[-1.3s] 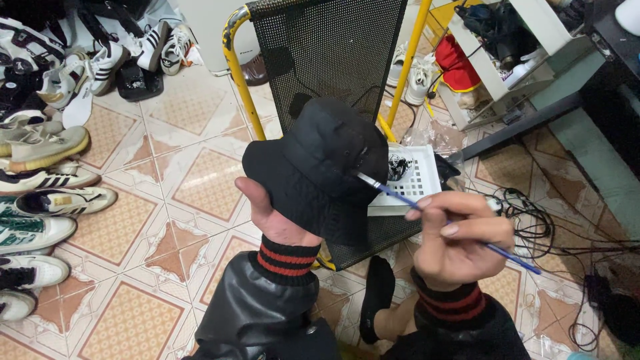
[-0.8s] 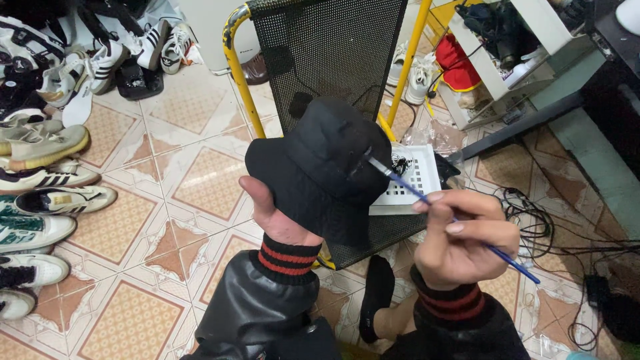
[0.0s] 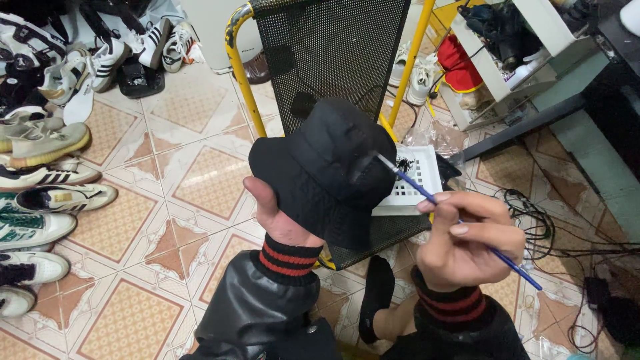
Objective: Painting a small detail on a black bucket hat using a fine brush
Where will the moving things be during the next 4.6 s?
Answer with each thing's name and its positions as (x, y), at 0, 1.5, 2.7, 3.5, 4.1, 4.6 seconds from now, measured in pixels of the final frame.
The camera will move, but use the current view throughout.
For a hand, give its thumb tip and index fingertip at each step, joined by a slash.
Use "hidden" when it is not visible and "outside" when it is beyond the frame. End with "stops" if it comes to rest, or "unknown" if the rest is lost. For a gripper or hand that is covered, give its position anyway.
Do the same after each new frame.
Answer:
black bucket hat: (326, 171) (326, 171) (324, 170) (323, 169) (297, 156) (299, 156)
blue paintbrush: (457, 220) (447, 233) (437, 234) (440, 218) (412, 165) (426, 163)
left hand: (251, 184)/(303, 133) (251, 183)/(300, 137) (253, 187)/(305, 133) (253, 186)/(298, 134) (237, 166)/(266, 122) (238, 177)/(269, 128)
right hand: (437, 203)/(453, 232) (435, 215)/(456, 240) (426, 218)/(447, 240) (431, 203)/(450, 227) (398, 161)/(407, 167) (414, 155)/(421, 164)

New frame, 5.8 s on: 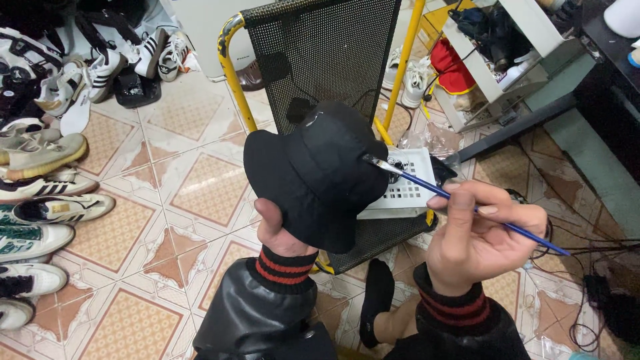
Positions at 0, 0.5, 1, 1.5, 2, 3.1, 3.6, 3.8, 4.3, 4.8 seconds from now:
blue paintbrush: (466, 205) (471, 208) (475, 209) (478, 212) (470, 216) (459, 226) (455, 232) (434, 242) (419, 240) (421, 237)
right hand: (467, 187)/(495, 216) (472, 190)/(499, 220) (473, 191)/(498, 218) (476, 191)/(502, 219) (467, 193)/(494, 228) (445, 208)/(473, 235) (434, 215)/(460, 238) (417, 227)/(443, 248) (404, 232)/(421, 250) (409, 228)/(426, 249)

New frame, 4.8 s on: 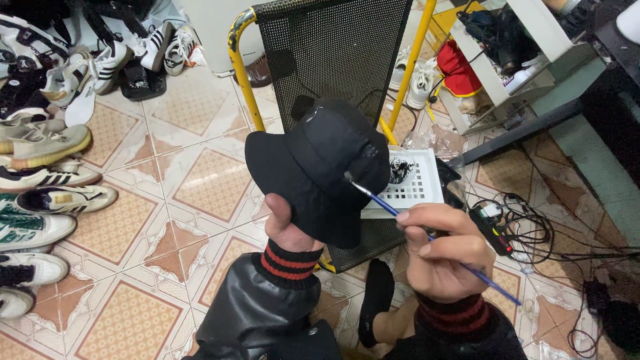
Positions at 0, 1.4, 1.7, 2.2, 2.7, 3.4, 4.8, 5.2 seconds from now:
blue paintbrush: (432, 239) (438, 168) (499, 176) (473, 203) (471, 210) (465, 221) (450, 229) (451, 231)
left hand: (270, 197)/(305, 150) (254, 179)/(290, 136) (260, 185)/(293, 140) (268, 192)/(300, 149) (266, 192)/(303, 148) (272, 195)/(311, 152) (268, 192)/(302, 146) (268, 192)/(303, 148)
right hand: (420, 229)/(436, 251) (433, 161)/(442, 164) (499, 164)/(521, 180) (468, 185)/(500, 213) (464, 189)/(497, 220) (450, 200)/(482, 229) (425, 214)/(449, 237) (427, 212)/(451, 235)

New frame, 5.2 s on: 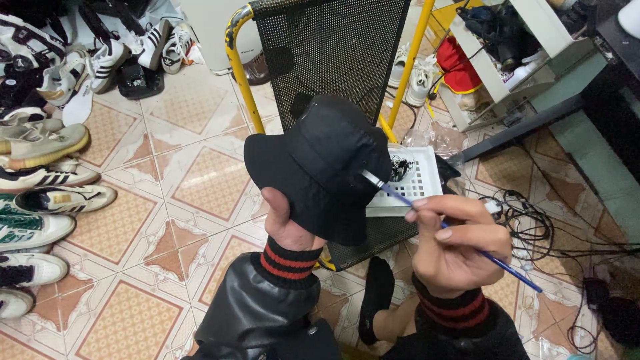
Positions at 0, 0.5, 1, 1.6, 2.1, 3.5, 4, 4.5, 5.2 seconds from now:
blue paintbrush: (450, 230) (452, 231) (453, 231) (447, 168) (423, 166) (463, 205) (453, 215) (464, 212) (464, 216)
left hand: (266, 192)/(301, 147) (266, 193)/(299, 148) (266, 193)/(298, 147) (252, 184)/(298, 140) (254, 186)/(291, 139) (264, 185)/(298, 141) (264, 184)/(298, 141) (258, 183)/(297, 139) (249, 181)/(295, 133)
right hand: (426, 211)/(450, 234) (426, 211)/(448, 234) (427, 211)/(447, 233) (434, 159)/(439, 167) (405, 164)/(412, 168) (444, 190)/(469, 215) (431, 200)/(457, 222) (441, 194)/(465, 219) (447, 193)/(470, 222)

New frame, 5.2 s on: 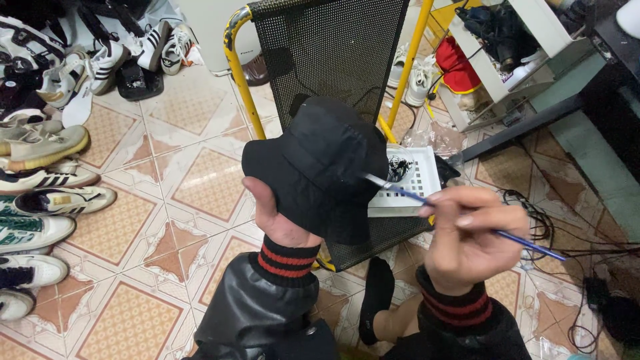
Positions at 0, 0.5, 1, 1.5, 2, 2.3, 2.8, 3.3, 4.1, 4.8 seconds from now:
black bucket hat: (319, 168) (323, 172) (320, 170) (291, 168) (302, 168) (303, 167) (302, 168) (316, 169) stops
blue paintbrush: (462, 216) (458, 218) (463, 213) (445, 168) (420, 169) (421, 168) (435, 167) (465, 195) (429, 204) (429, 208)
left hand: (247, 182)/(293, 134) (234, 182)/(283, 142) (224, 185)/(285, 135) (229, 181)/(282, 131) (237, 178)/(278, 134) (232, 180)/(271, 135) (232, 176)/(266, 132) (256, 179)/(297, 137) stops
right hand: (445, 193)/(468, 222) (442, 203)/(465, 227) (459, 193)/(482, 217) (430, 162)/(438, 167) (404, 168)/(410, 171) (404, 169)/(411, 171) (424, 163)/(431, 166) (463, 182)/(487, 199) (419, 191)/(440, 211) (418, 195)/(443, 219)

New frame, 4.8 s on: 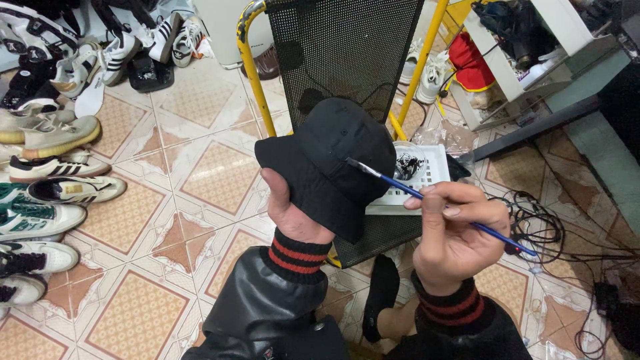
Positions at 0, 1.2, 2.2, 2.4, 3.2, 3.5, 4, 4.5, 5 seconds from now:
black bucket hat: (329, 166) (331, 168) (337, 171) (338, 172) hidden hidden hidden (337, 173) (311, 160)
blue paintbrush: (442, 206) (453, 224) (478, 221) (486, 226) (489, 229) (492, 230) (488, 226) (486, 226) (440, 169)
right hand: (431, 193)/(456, 218) (436, 203)/(462, 230) (462, 200)/(489, 230) (472, 196)/(497, 233) (473, 202)/(499, 234) (473, 203)/(501, 236) (471, 207)/(493, 236) (468, 205)/(491, 235) (425, 163)/(433, 168)

